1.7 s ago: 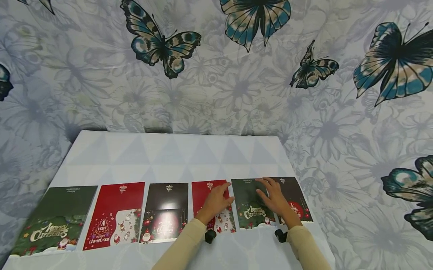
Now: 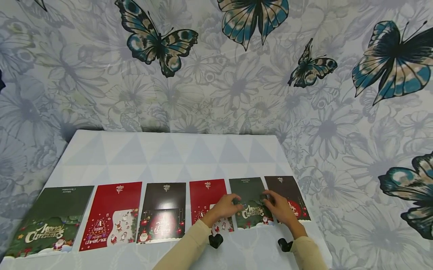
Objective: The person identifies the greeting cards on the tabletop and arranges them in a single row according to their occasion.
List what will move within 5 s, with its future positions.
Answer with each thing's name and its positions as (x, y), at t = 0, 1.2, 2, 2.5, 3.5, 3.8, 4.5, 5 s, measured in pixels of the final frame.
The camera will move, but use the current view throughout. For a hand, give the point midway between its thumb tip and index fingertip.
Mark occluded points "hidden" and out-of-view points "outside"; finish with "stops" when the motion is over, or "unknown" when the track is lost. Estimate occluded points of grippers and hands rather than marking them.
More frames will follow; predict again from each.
green Christmas card: (251, 202) (241, 184) (221, 173) (204, 169) (171, 160) (165, 158) (141, 158) (126, 157)
left hand: (242, 205) (229, 187) (206, 177) (186, 172) (153, 168) (145, 166) (120, 169) (102, 169)
right hand: (264, 198) (259, 187) (239, 177) (221, 172) (189, 162) (182, 162) (159, 161) (143, 160)

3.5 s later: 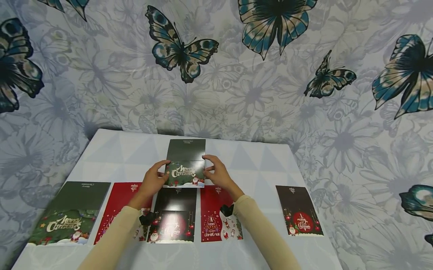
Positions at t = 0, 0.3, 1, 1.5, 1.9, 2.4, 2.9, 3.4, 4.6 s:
green Christmas card: (185, 162) (179, 160) (157, 158) (142, 157) (136, 156) (123, 157) (116, 156) (110, 156) (105, 158)
left hand: (167, 169) (160, 167) (136, 168) (120, 167) (113, 166) (100, 166) (89, 166) (80, 170) (73, 174)
right hand: (202, 165) (195, 165) (173, 163) (158, 161) (153, 162) (145, 165) (148, 165) (149, 167) (150, 171)

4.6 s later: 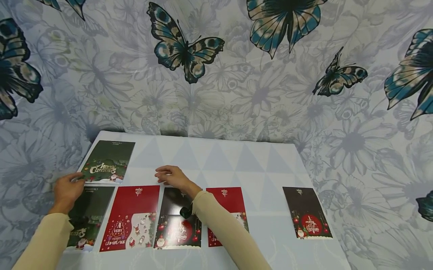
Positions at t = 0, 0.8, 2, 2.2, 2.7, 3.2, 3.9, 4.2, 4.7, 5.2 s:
green Christmas card: (83, 216) (83, 216) (83, 216) (83, 216) (83, 216) (64, 222) (74, 214) (79, 208) (92, 198) (106, 190)
left hand: (76, 178) (69, 184) (58, 209) (57, 210) (58, 211) (54, 216) (51, 209) (56, 204) (69, 198) (82, 192)
right hand: (155, 175) (137, 192) (107, 226) (103, 229) (98, 229) (96, 229) (102, 217) (107, 213) (117, 204) (127, 195)

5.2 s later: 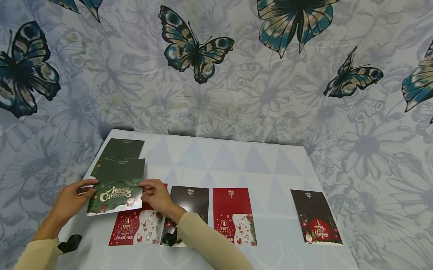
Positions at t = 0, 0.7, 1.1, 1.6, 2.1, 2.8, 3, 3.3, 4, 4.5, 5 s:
green Christmas card: (118, 183) (134, 176) (141, 172) (149, 167) (156, 165) (157, 161) stops
left hand: (94, 187) (113, 183) (118, 177) (126, 175) (132, 173) (135, 172) stops
right hand: (137, 192) (151, 186) (156, 183) (163, 178) (168, 176) (170, 172) (171, 174) stops

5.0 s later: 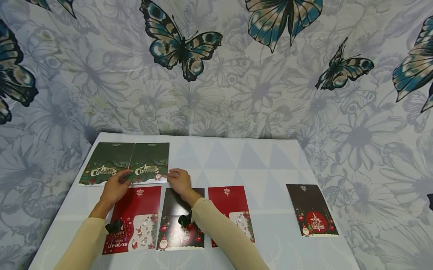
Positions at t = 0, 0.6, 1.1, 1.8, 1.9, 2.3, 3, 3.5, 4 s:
red Christmas card: (133, 219) (133, 219) (133, 219) (133, 219) (133, 219) (131, 220) (131, 218) (133, 214) (135, 210)
left hand: (127, 177) (115, 179) (113, 193) (111, 212) (111, 213) (112, 215) (109, 214) (109, 209) (112, 205)
right hand: (166, 176) (167, 177) (155, 195) (156, 207) (156, 207) (155, 209) (153, 210) (155, 206) (156, 204)

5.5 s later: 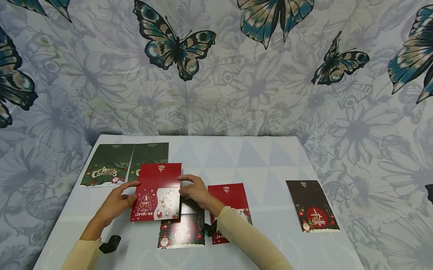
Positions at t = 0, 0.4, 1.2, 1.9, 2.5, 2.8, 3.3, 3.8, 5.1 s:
red Christmas card: (157, 191) (166, 183) (177, 174) (184, 167) (188, 165) stops
left hand: (136, 191) (145, 186) (157, 184) (164, 177) (167, 178) (167, 177) (170, 178) (170, 179) (178, 180)
right hand: (177, 186) (185, 179) (194, 173) (199, 170) (202, 169) (202, 169) (204, 167) (205, 168) (214, 170)

